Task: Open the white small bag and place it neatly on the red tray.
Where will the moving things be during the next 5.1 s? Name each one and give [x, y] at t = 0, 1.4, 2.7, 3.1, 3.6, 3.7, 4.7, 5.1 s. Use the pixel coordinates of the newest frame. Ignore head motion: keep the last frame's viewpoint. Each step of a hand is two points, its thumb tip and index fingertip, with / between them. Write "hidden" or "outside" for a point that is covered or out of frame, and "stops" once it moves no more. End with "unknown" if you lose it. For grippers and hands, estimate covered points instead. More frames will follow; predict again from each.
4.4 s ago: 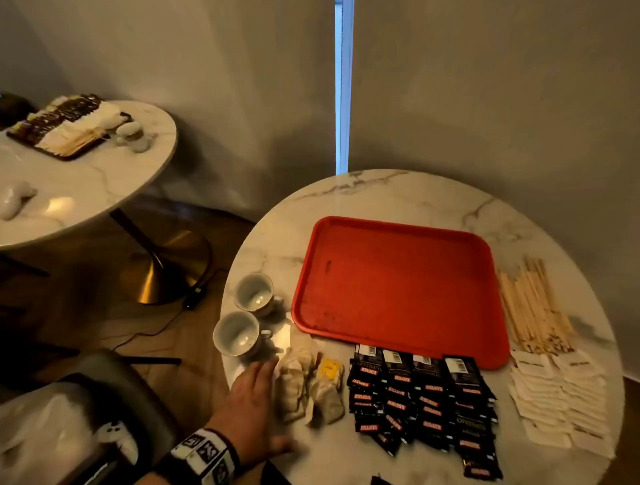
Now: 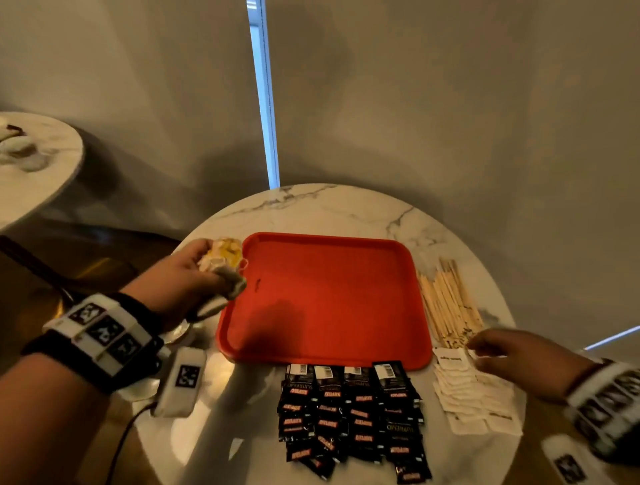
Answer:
bunch of white tea bags: [222, 270] [280, 243] [270, 302] [286, 279] [292, 294] [289, 296] [282, 296] [282, 296]
left hand: [239, 298]/[236, 258] [291, 255]/[287, 229] [291, 311]/[275, 279] [303, 294]/[290, 251] [302, 307]/[298, 274] [298, 308]/[295, 271] [293, 308]/[284, 267] [291, 306]/[287, 270]
right hand: [471, 364]/[461, 349] [383, 391]/[381, 373] [383, 401]/[370, 378] [385, 406]/[369, 379] [338, 305]/[340, 289] [307, 288]/[305, 273] [294, 276]/[290, 267] [294, 278]/[290, 267]

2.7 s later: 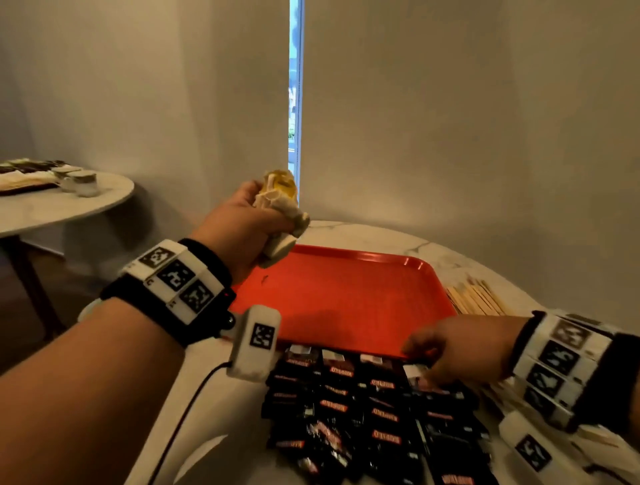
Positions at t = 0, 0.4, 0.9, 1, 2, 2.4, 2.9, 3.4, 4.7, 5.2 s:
bunch of white tea bags: [280, 212] [299, 222] [302, 250] [299, 249] [292, 250] [291, 251] [285, 254] [281, 247] [213, 207] [214, 209]
tea bag with yellow tag: hidden hidden hidden hidden [306, 223] [302, 226] [308, 217] [302, 242] [284, 260] [284, 260]
left hand: [301, 225]/[289, 186] [315, 232]/[306, 200] [312, 261]/[310, 231] [308, 257]/[308, 225] [302, 254]/[297, 225] [301, 254]/[299, 228] [295, 258]/[291, 234] [295, 242]/[296, 224] [210, 199]/[190, 189] [216, 204]/[196, 192]
right hand: [413, 381]/[394, 360] [416, 382]/[392, 355] [353, 208]/[355, 210] [320, 213]/[319, 206] [307, 230]/[303, 224] [307, 233]/[303, 220] [308, 219]/[304, 201] [300, 244]/[293, 231] [294, 258]/[283, 251] [288, 248]/[284, 243]

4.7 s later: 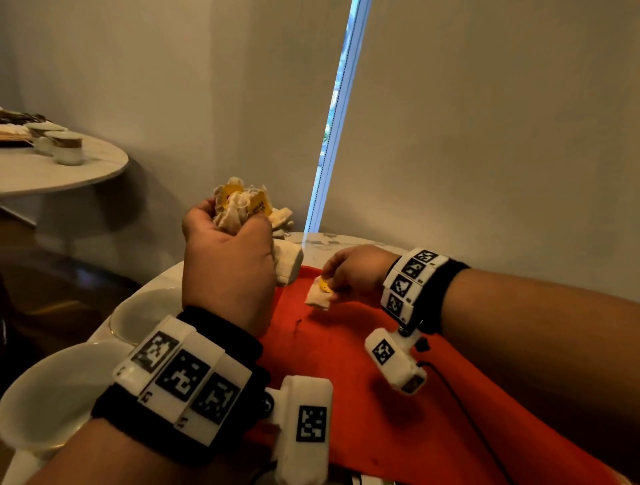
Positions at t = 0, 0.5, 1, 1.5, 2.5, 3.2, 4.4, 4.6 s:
bunch of white tea bags: [255, 220] [255, 223] [263, 229] [299, 248] [284, 245] [272, 235] [291, 246] [308, 253]
tea bag with yellow tag: hidden hidden hidden [308, 233] [373, 229] [325, 288] stops
left hand: [253, 208]/[223, 187] [260, 215]/[232, 193] [267, 221]/[241, 197] [304, 239]/[290, 214] [299, 234]/[276, 217] [285, 225]/[254, 204] [301, 238]/[280, 214] [320, 248]/[305, 222]
right hand: [335, 293]/[324, 282] [329, 277]/[320, 267] [315, 311]/[316, 299] [339, 260]/[331, 260] [378, 224]/[370, 215] [336, 284]/[333, 284] [321, 270]/[315, 273] [338, 224]/[335, 233]

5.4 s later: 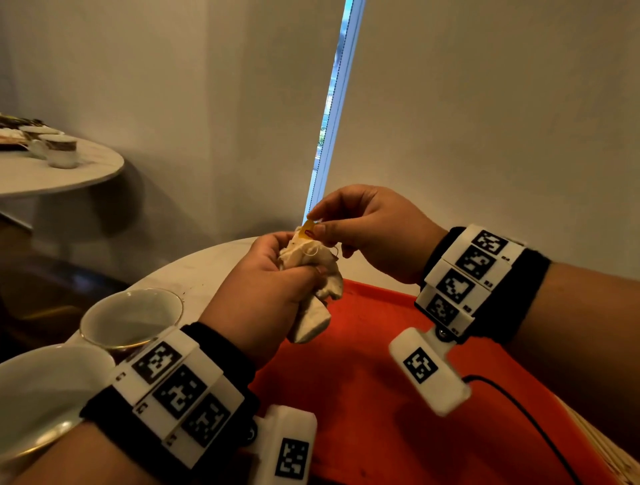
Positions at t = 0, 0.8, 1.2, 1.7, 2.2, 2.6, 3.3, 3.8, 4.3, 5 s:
bunch of white tea bags: [312, 276] [309, 275] [305, 277] [299, 269] [272, 249] [263, 242] [266, 243] [266, 243] [276, 246] [318, 275]
tea bag with yellow tag: [309, 235] [341, 224] [339, 233] [323, 250] [353, 261] [320, 293] [313, 298] hidden hidden hidden
left hand: [320, 274]/[315, 240] [320, 274]/[315, 241] [313, 277]/[309, 248] [309, 260]/[301, 243] [294, 237]/[270, 219] [284, 231]/[257, 211] [285, 234]/[262, 214] [283, 232]/[259, 210] [288, 239]/[268, 215] [330, 276]/[322, 231]
right hand: [316, 233]/[310, 221] [347, 201]/[339, 194] [341, 213]/[333, 203] [339, 250]/[330, 235] [360, 259]/[347, 244] [335, 290]/[321, 289] [322, 284]/[322, 281] [301, 310]/[309, 311] [312, 298]/[305, 298] [335, 237]/[331, 230]

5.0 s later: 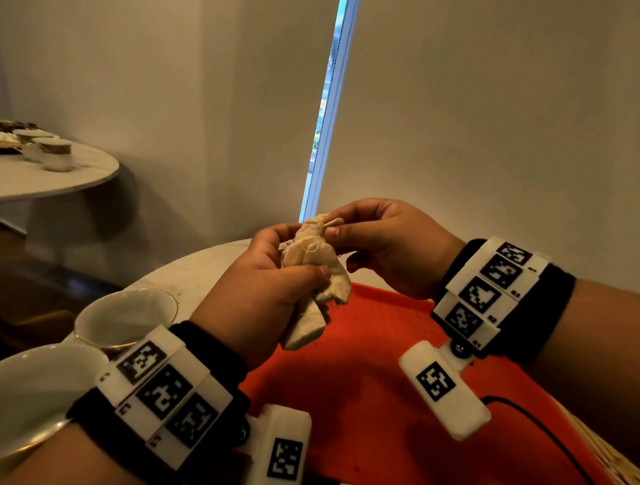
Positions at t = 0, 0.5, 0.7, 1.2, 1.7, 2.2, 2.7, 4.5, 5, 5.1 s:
bunch of white tea bags: [312, 274] [314, 276] [313, 277] [310, 281] [306, 278] [297, 277] [298, 271] [245, 231] stops
plain white tea bag: hidden [331, 233] [334, 233] [342, 242] [345, 242] [336, 261] [327, 257] [265, 219] stops
left hand: [324, 274]/[316, 230] [321, 284]/[325, 245] [323, 282]/[322, 245] [319, 284]/[325, 250] [316, 278]/[318, 243] [313, 263]/[303, 239] [323, 270]/[305, 237] [255, 225]/[232, 210] stops
right hand: [328, 237]/[325, 229] [339, 234]/[325, 229] [345, 214]/[328, 226] [347, 238]/[346, 219] [355, 241]/[348, 229] [342, 260]/[334, 245] [337, 248]/[329, 242] [289, 255]/[292, 255] [302, 261]/[300, 255] [296, 264]/[298, 261]

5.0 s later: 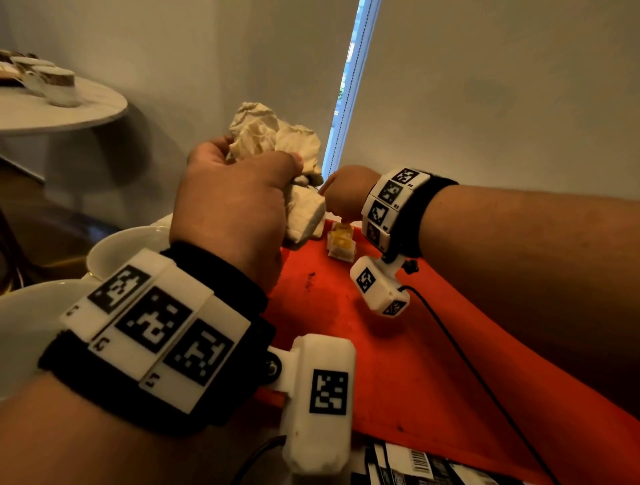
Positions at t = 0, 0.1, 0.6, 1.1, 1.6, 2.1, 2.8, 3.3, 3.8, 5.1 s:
bunch of white tea bags: [276, 163] [276, 163] [281, 167] [281, 166] [314, 180] [304, 182] [256, 146] [261, 146] [266, 153] [322, 188]
plain white tea bag: [301, 147] [300, 148] [304, 152] [305, 152] [342, 167] [347, 167] [326, 228] hidden hidden hidden
left hand: [295, 149]/[259, 131] [292, 150]/[259, 132] [311, 152]/[266, 131] [313, 152]/[267, 131] [332, 181]/[305, 152] [329, 179]/[298, 152] [285, 134]/[243, 107] [281, 136]/[243, 106] [288, 144]/[253, 114] [347, 180]/[331, 150]
right hand: [330, 208]/[327, 203] [324, 211]/[326, 209] [336, 208]/[325, 204] [346, 258]/[339, 250] [354, 130]/[359, 160] [347, 169]/[353, 158] [335, 223]/[324, 217] [315, 209]/[318, 207] [311, 223]/[310, 225] [385, 152]/[375, 147]

